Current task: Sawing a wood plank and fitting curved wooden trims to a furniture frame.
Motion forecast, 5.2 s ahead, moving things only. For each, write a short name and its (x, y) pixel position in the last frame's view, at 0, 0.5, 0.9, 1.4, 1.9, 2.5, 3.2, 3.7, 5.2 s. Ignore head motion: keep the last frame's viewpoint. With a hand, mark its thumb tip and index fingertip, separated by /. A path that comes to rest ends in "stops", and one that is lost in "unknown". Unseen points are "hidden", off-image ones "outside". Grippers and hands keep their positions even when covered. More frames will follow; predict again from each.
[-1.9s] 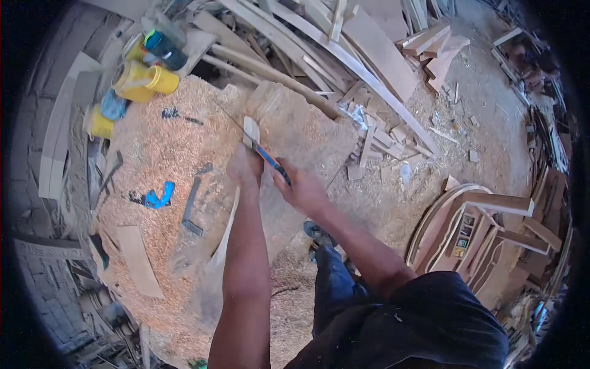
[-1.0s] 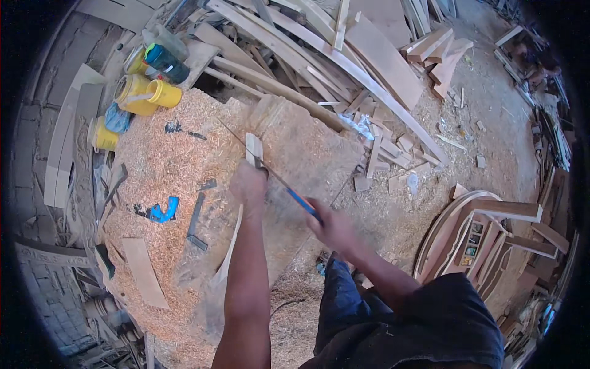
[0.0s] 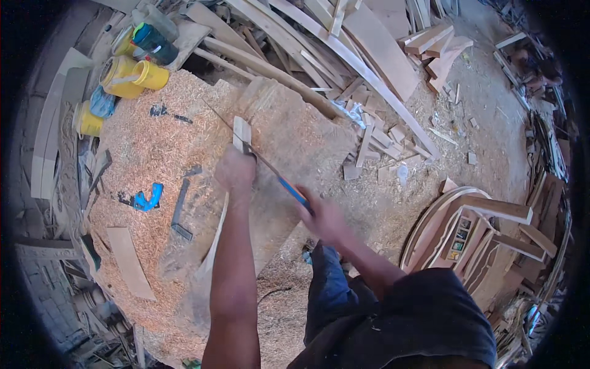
hand saw with blue and orange handle: (271, 169) (276, 172) (290, 195) (289, 192) (289, 194) (281, 175) (257, 160) (259, 163) (256, 157)
right hand: (299, 208)/(300, 189) (303, 208)/(303, 191) (329, 248)/(328, 227) (328, 247)/(329, 226) (327, 246)/(325, 228) (312, 218)/(311, 198) (282, 194)/(283, 178) (287, 203)/(288, 182) (286, 194)/(285, 174)

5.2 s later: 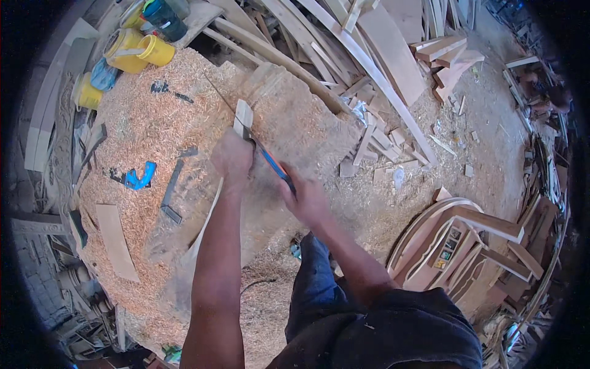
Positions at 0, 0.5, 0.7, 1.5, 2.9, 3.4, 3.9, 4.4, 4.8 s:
hand saw with blue and orange handle: (257, 144) (254, 144) (284, 183) (282, 177) (277, 175) (281, 178) (274, 173) (260, 156) (251, 140)
long curved wooden plank: (220, 184) (219, 187) (217, 192) (222, 175) (224, 167) (227, 168) (226, 167) (226, 167) (229, 162)
right hand: (284, 185)/(285, 165) (276, 181)/(279, 160) (314, 238)/(319, 217) (315, 234)/(317, 210) (307, 224)/(309, 203) (309, 227)/(313, 206) (301, 220)/(305, 200) (283, 197)/(286, 178) (271, 176)/(276, 160)

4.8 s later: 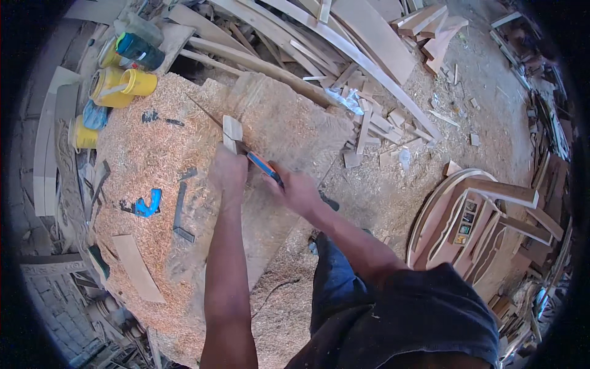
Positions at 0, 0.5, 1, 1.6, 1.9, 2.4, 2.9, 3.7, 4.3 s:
hand saw with blue and orange handle: (245, 150) (242, 147) (246, 149) (245, 151) (282, 183) (285, 188) (286, 189) (249, 152) (255, 158)
right hand: (271, 182)/(273, 165) (270, 179)/(270, 162) (275, 182)/(276, 164) (270, 183)/(271, 166) (315, 227)/(316, 209) (319, 230)/(319, 211) (315, 228)/(318, 210) (277, 186)/(280, 171) (282, 193)/(285, 177)

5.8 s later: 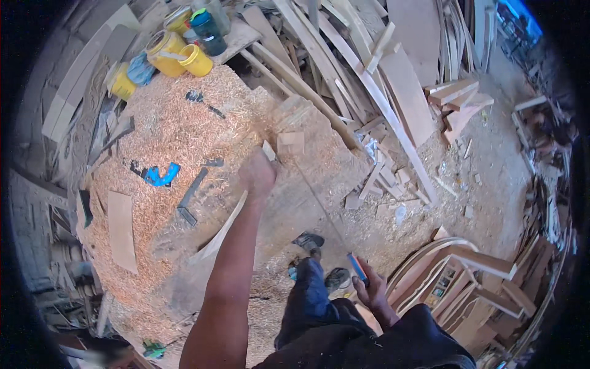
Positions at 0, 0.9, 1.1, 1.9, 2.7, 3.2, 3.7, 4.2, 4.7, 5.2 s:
hand saw with blue and orange handle: (332, 224) (268, 142) (268, 138) hidden (304, 262) hidden hidden hidden hidden hidden
long curved wooden plank: (238, 208) (264, 261) (293, 295) (416, 293) outside outside outside (428, 368) stops
left hand: (270, 164)/(260, 158) (267, 244)/(261, 240) (290, 283)/(284, 282) (422, 274)/(423, 275) outside outside outside outside/(419, 368) outside/(413, 367) outside
right hand: (347, 271)/(353, 252) (312, 174)/(290, 156) (308, 166)/(282, 151) (286, 224)/(284, 214) (326, 327)/(315, 315) (310, 358)/(303, 354) outside/(320, 367) outside outside outside

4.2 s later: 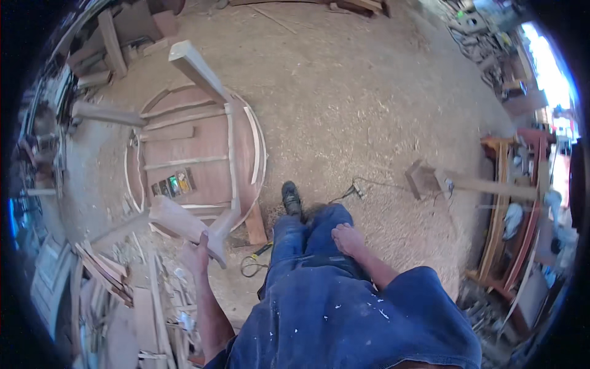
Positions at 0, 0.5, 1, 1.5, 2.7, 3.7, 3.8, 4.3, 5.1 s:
long curved wooden plank: (187, 227) (190, 222) (191, 227) (186, 250) (195, 273) (175, 260) (177, 261) (174, 255) (206, 242)
short curved wooden trim: (255, 144) (255, 144) (255, 144) (255, 144) (259, 150) (255, 145) (253, 148) (236, 130) (244, 142)
left hand: (205, 234)/(200, 239) (212, 236)/(205, 251) (209, 236)/(203, 247) (209, 252)/(199, 252) (291, 313)/(286, 321) (170, 243)/(160, 248) (159, 248)/(150, 253) (168, 257)/(161, 264) (177, 231)/(173, 240)
right hand: (334, 240)/(334, 236) (340, 209)/(343, 208) (370, 170)/(375, 165) (351, 175)/(356, 168) (267, 157)/(262, 153) (255, 163)/(254, 161) (250, 166)/(250, 165) (250, 125)/(244, 126) (241, 156)/(237, 153)

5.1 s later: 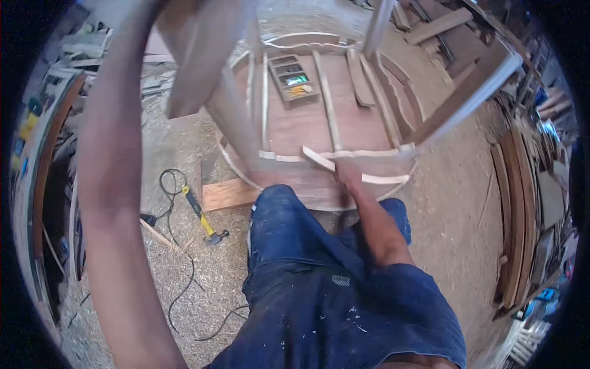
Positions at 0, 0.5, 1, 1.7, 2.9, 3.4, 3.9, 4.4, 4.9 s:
long curved wooden plank: (205, 51) (225, 4) outside (208, 169) (208, 200) (246, 178) (253, 180) (255, 175) (257, 176)
short curved wooden trim: (355, 174) (353, 186) stops
left hand: outside outside outside (189, 165)/(192, 146) (155, 179)/(171, 168) (224, 157)/(224, 155) (244, 163)/(247, 163) stops
right hand: (336, 170)/(339, 165) (332, 187)/(334, 186) (317, 190)/(323, 178) (295, 213)/(292, 179) (282, 217)/(279, 200) (295, 196)/(299, 186) (290, 202)/(295, 194) stops

